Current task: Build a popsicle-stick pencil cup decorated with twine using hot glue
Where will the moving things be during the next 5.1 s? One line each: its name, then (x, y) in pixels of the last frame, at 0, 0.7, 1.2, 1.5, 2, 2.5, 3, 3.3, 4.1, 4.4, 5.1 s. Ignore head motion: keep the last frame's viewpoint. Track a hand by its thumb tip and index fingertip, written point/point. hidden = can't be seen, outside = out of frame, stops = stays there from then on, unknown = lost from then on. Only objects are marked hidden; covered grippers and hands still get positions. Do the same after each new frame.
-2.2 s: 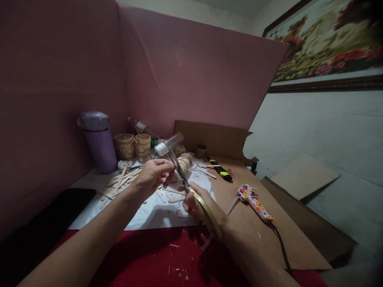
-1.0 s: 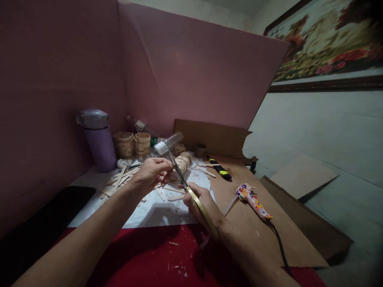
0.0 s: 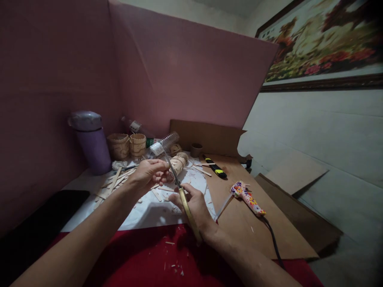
gold-handled scissors: (181, 190) (203, 178) (203, 178) (206, 175) (206, 174) (192, 179) (183, 186) (183, 187) stops
small cut piece of popsicle stick: (169, 167) (184, 181) (186, 182) (188, 182) (185, 184) (179, 171) (173, 164) stops
left hand: (173, 167)/(168, 170) (186, 179)/(180, 183) (189, 178)/(185, 184) (192, 186)/(189, 185) (191, 184)/(184, 189) (182, 170)/(177, 173) (176, 163)/(172, 166) (177, 164)/(172, 168) stops
right hand: (164, 196)/(176, 198) (185, 182)/(191, 174) (184, 184)/(191, 174) (189, 178)/(194, 172) (188, 180)/(194, 172) (191, 180)/(183, 179) (179, 190)/(177, 196) (180, 190)/(172, 189) (179, 190)/(175, 198) (178, 190)/(173, 195) (179, 194)/(172, 195)

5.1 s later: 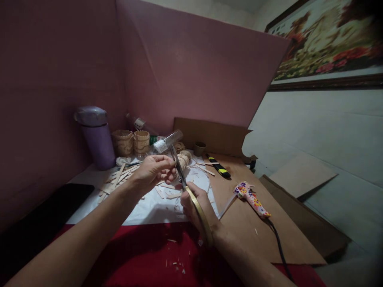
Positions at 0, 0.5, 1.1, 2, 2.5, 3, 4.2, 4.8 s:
gold-handled scissors: (186, 187) (190, 183) (196, 183) (190, 190) stops
small cut piece of popsicle stick: (175, 163) (178, 163) (174, 161) (180, 170) (179, 167) (181, 166) stops
popsicle-stick cup with twine bands: (183, 160) (183, 160) (183, 160) (183, 160) (170, 164) (171, 157) (177, 163) (177, 164)
left hand: (179, 164)/(172, 166) (182, 167)/(176, 168) (175, 164)/(172, 161) (182, 171)/(175, 167) (174, 162)/(169, 165) (177, 165)/(175, 156) (181, 169)/(182, 159) (181, 168)/(182, 160)
right hand: (182, 191)/(175, 193) (184, 180)/(181, 188) (194, 186)/(197, 185) (183, 170)/(183, 175) (180, 169)/(179, 172) (184, 169)/(182, 173) (187, 168)/(187, 171) (188, 169)/(184, 171)

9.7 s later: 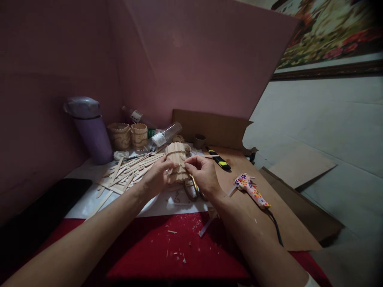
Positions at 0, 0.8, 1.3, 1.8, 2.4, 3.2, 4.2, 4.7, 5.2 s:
right hand: (185, 165)/(184, 166) (185, 166)/(182, 168) (184, 166)/(180, 168) (184, 171)/(175, 168) (188, 174)/(176, 170) (189, 172)/(177, 171) (186, 173)/(176, 169) (193, 174)/(179, 170) (193, 173)/(180, 170)

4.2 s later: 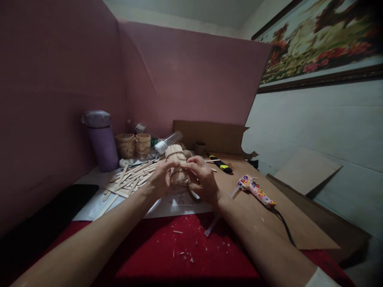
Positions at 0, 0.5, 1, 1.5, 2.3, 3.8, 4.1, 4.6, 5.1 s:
popsicle-stick cup with twine bands: (177, 164) (178, 165) (178, 165) (178, 164) (178, 165) (165, 158) (169, 155) (174, 157) (176, 160)
floral hot glue gun: (254, 188) (254, 188) (254, 188) (254, 188) (254, 188) (254, 188) (254, 188) (251, 185) (265, 178)
left hand: (181, 163)/(184, 159) (178, 164)/(185, 158) (179, 166)/(183, 160) (183, 165)/(184, 158) (180, 164)/(184, 160) (170, 155)/(168, 151) (170, 153)/(172, 149) (174, 154)/(179, 151) (177, 156)/(181, 154)
right hand: (189, 173)/(179, 167) (195, 173)/(182, 169) (196, 173)/(183, 169) (194, 173)/(181, 169) (189, 169)/(182, 168) (186, 177)/(182, 180) (236, 169)/(232, 170) (246, 189)/(251, 188) (259, 176)/(268, 184)

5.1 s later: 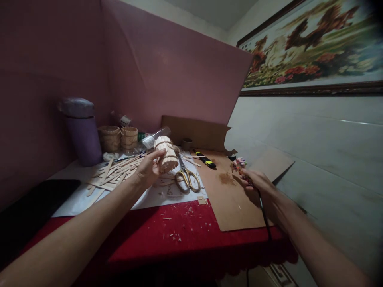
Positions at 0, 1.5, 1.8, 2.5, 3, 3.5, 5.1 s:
popsicle-stick cup with twine bands: (166, 155) (182, 163) (183, 164) (183, 163) (183, 163) (182, 163) (176, 157)
floral hot glue gun: (241, 171) (210, 165) (210, 165) (210, 164) (211, 165) (211, 167) hidden
left hand: (167, 151)/(170, 149) (185, 162)/(188, 162) (184, 162)/(188, 162) (182, 161)/(187, 162) (182, 160)/(187, 161) (182, 161)/(188, 161) (174, 153)/(180, 154)
right hand: (236, 169)/(243, 176) (204, 174)/(214, 192) (204, 175)/(213, 192) (204, 176)/(213, 192) (203, 175)/(215, 193) (203, 177)/(215, 195) unknown

